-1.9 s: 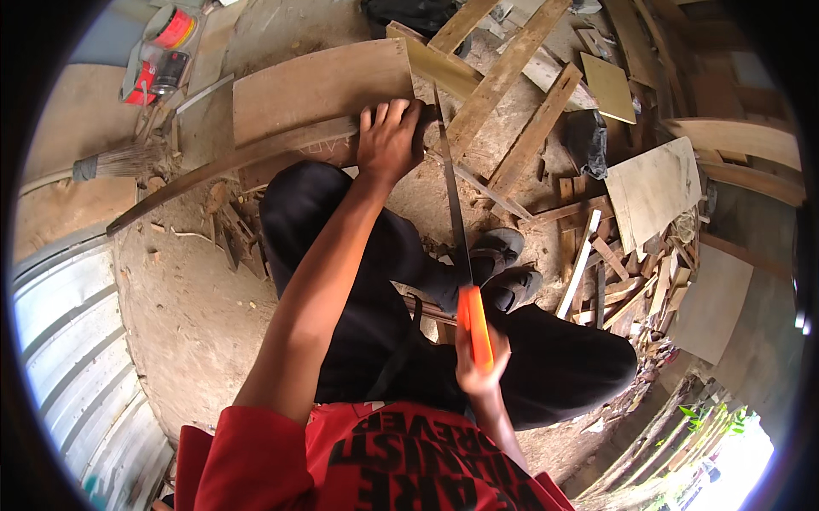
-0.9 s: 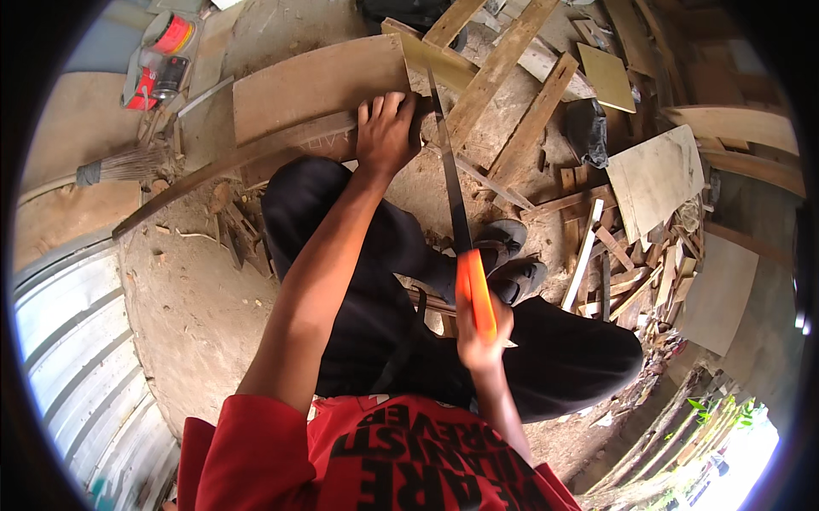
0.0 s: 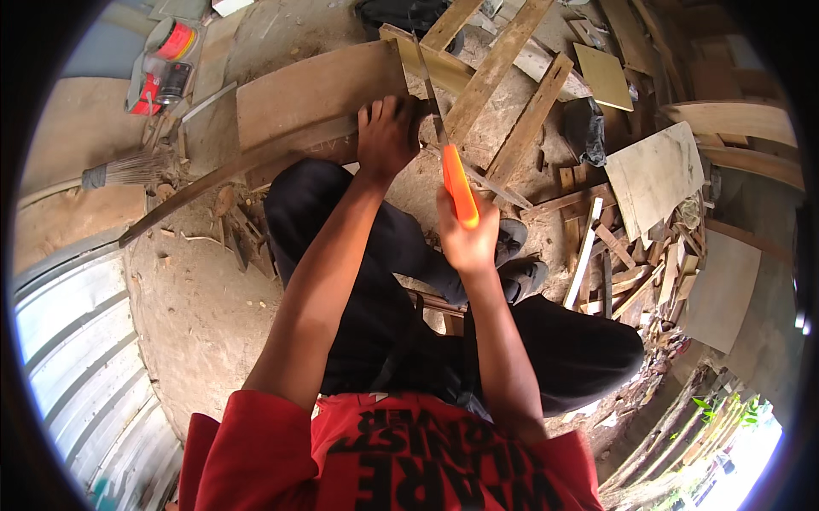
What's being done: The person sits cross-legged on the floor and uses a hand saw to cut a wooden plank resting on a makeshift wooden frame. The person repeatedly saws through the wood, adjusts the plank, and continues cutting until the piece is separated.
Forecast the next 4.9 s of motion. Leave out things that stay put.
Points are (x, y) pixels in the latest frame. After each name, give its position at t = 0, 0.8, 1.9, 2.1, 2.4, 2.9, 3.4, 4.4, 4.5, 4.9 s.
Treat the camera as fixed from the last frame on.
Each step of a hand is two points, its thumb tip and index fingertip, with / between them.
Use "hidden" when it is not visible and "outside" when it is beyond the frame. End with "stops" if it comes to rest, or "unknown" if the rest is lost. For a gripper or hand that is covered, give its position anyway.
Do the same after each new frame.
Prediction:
hand saw with orange handle: (445, 147) (462, 247) (451, 164) (450, 185) (447, 173) (503, 194) (495, 239) (477, 246) (476, 245) (470, 241)
long dark wooden plank with plywood panel: (292, 142) (290, 145) (289, 142) (285, 144) (288, 142) (280, 147) (274, 147) (282, 163) stops
left hand: (414, 120)/(415, 105) (412, 118)/(409, 102) (419, 118)/(415, 104) (416, 120)/(410, 104) (420, 120)/(414, 105) (411, 115)/(411, 92) (407, 111)/(405, 89) (415, 127)/(409, 109) stops
right hand: (443, 201)/(449, 215) (462, 294)/(465, 300) (459, 225)/(460, 239) (459, 251)/(461, 262) (452, 232)/(456, 245) (482, 257)/(480, 263) (479, 284)/(471, 297) (460, 288)/(458, 306) (458, 287)/(457, 305) (454, 285)/(453, 302)

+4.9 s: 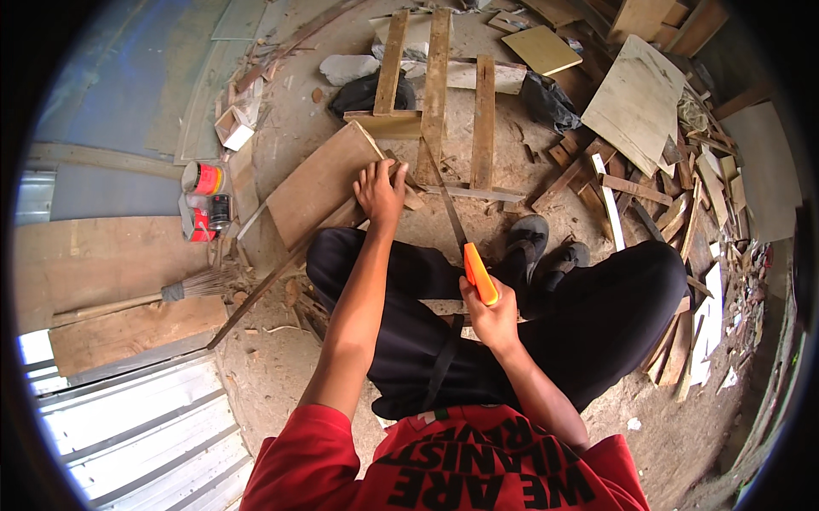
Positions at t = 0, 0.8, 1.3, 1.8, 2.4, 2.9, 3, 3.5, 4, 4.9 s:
hand saw with orange handle: (462, 239) (459, 238) (447, 215) (447, 232) (464, 244) (449, 229) (474, 265) (473, 264) (473, 264) (508, 123)
left hand: (399, 166)/(389, 166) (387, 154)/(381, 160) (383, 137)/(386, 156) (386, 147)/(387, 158) (386, 148)/(389, 159) (382, 151)/(386, 158) (387, 147)/(389, 159) stops
right hand: (462, 280)/(472, 297) (452, 290)/(460, 291) (459, 273)/(465, 276) (460, 292)/(473, 301) (480, 302)/(485, 306) (465, 284)/(470, 291) (492, 322)/(493, 324) (488, 315)/(489, 318) (490, 323)/(494, 331) (486, 163)/(503, 162)

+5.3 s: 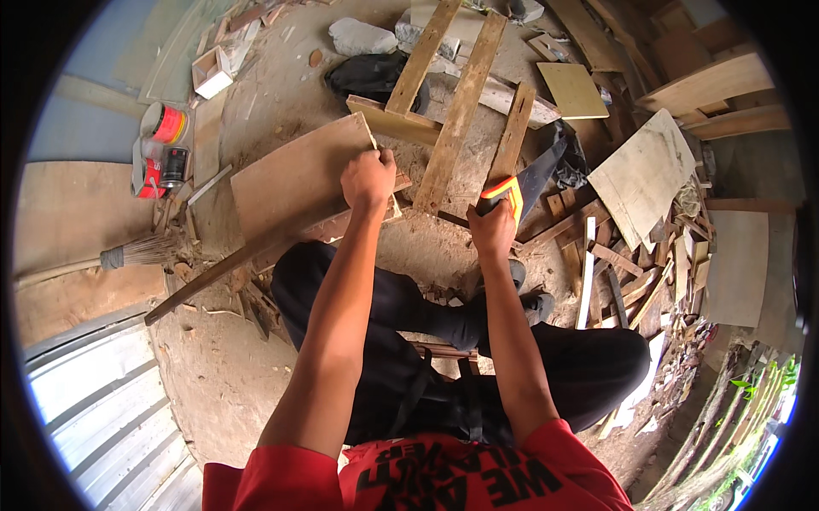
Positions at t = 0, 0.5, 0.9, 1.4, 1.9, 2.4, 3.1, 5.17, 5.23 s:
hand saw with orange handle: (527, 181) (546, 127) (553, 125) (454, 270) (450, 290) (444, 293) (437, 239) (436, 264) (436, 262)
wooden frame with three slats: (461, 110) (470, 79) (478, 72) (470, 80) stops
left hand: (386, 150)/(379, 165) (385, 151)/(378, 167) (386, 151)/(380, 167) (392, 149)/(385, 158) (390, 169)/(384, 170) (392, 168)/(382, 173) (390, 172)/(384, 172) (372, 167)/(335, 156) (372, 170)/(335, 159)
right hand: (475, 209)/(495, 205) (504, 162)/(519, 152) (512, 146)/(530, 147) (448, 321)/(454, 326) (453, 334)/(453, 346) (446, 343)/(456, 360) (446, 290)/(448, 300) (423, 301)/(431, 316) (433, 298)/(441, 315)

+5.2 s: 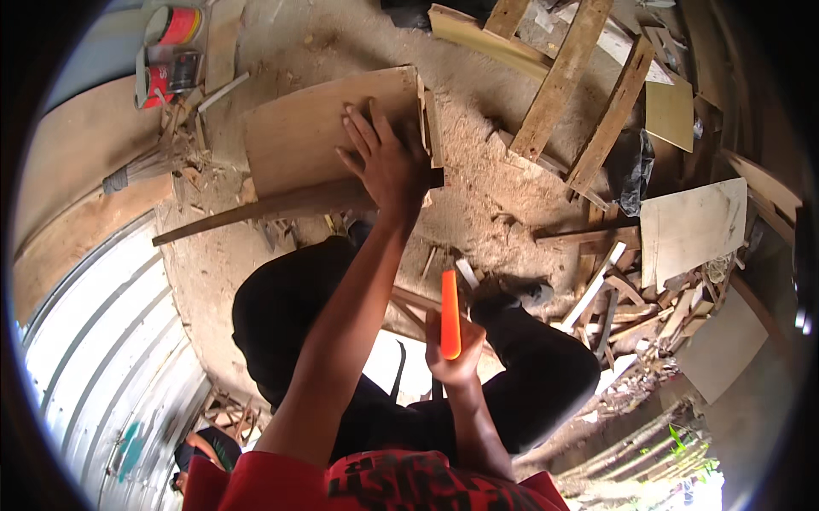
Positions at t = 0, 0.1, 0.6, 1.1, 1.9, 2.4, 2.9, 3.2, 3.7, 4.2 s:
hand saw with orange handle: (449, 275) (450, 273) (458, 259) (451, 332) (455, 284) (458, 197) (447, 295) (455, 199) (445, 247) (450, 244)
long dark wooden plank with plywood panel: (301, 201) (298, 203) (294, 190) (291, 192) (290, 196) (293, 193) (290, 192) (292, 188) (294, 193) (281, 196)
left hand: (410, 124)/(367, 101) (410, 128)/(368, 105) (420, 131)/(379, 106) (415, 131)/(372, 107) (420, 130)/(378, 105) (422, 132)/(382, 107) (417, 134)/(377, 108) (415, 134)/(377, 107) (412, 127)/(372, 101) (418, 167)/(348, 132)
right hand: (425, 312)/(429, 325) (435, 314)/(438, 328) (440, 328)/(441, 341) (430, 388)/(432, 397) (448, 363)/(466, 325) (444, 257)/(447, 283) (426, 357)/(427, 378) (437, 266)/(441, 273) (405, 325)/(444, 285) (424, 307)/(451, 282)

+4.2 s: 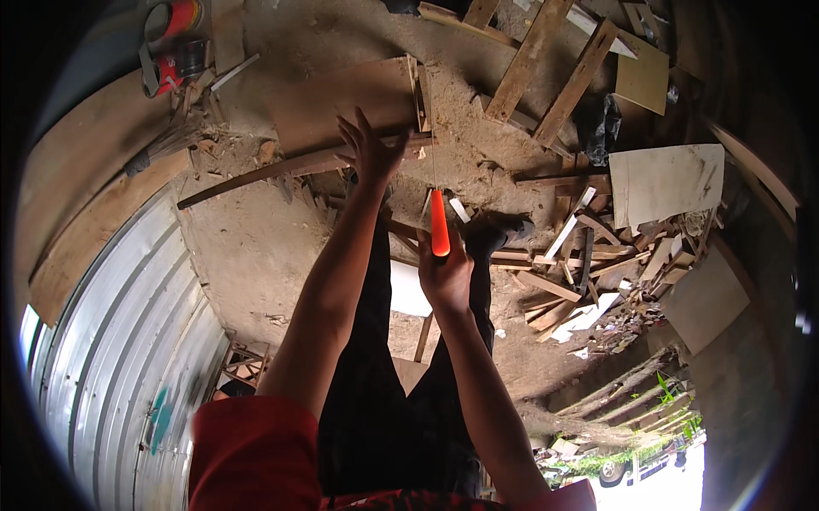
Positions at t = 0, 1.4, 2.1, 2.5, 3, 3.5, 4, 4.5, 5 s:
hand saw with orange handle: (436, 192) (445, 239) (448, 263) (440, 180) (449, 184) (448, 184) (451, 210) (449, 223) (448, 241)
right hand: (421, 234)/(438, 217) (436, 293)/(448, 272) (437, 320)/(445, 299) (428, 227)/(437, 215) (441, 236)/(444, 230) (441, 222)/(445, 229) (443, 259)/(450, 253) (449, 261)/(450, 254) (445, 281)/(449, 269)

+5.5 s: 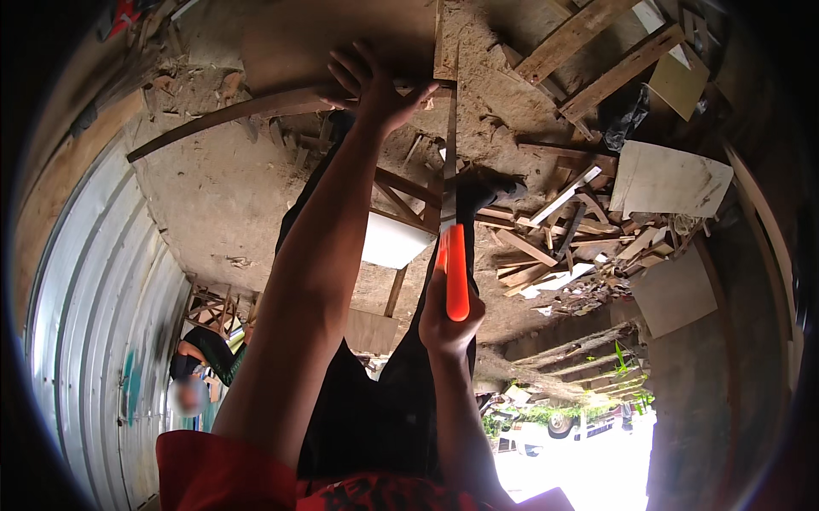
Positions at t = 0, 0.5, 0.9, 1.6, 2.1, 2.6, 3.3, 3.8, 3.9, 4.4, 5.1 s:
hand saw with orange handle: (450, 213) (452, 200) (457, 204) (464, 107) (451, 160) (455, 202) (451, 235) (461, 234) (459, 189) (463, 211) (467, 86)
right hand: (437, 267)/(454, 239) (445, 248)/(453, 227) (448, 264)/(463, 236) (446, 153)/(443, 171) (430, 215)/(432, 216) (431, 267)/(428, 271) (433, 294)/(435, 304) (442, 310)/(444, 316) (441, 261)/(442, 269) (448, 289)/(451, 277) (437, 146)/(439, 156)

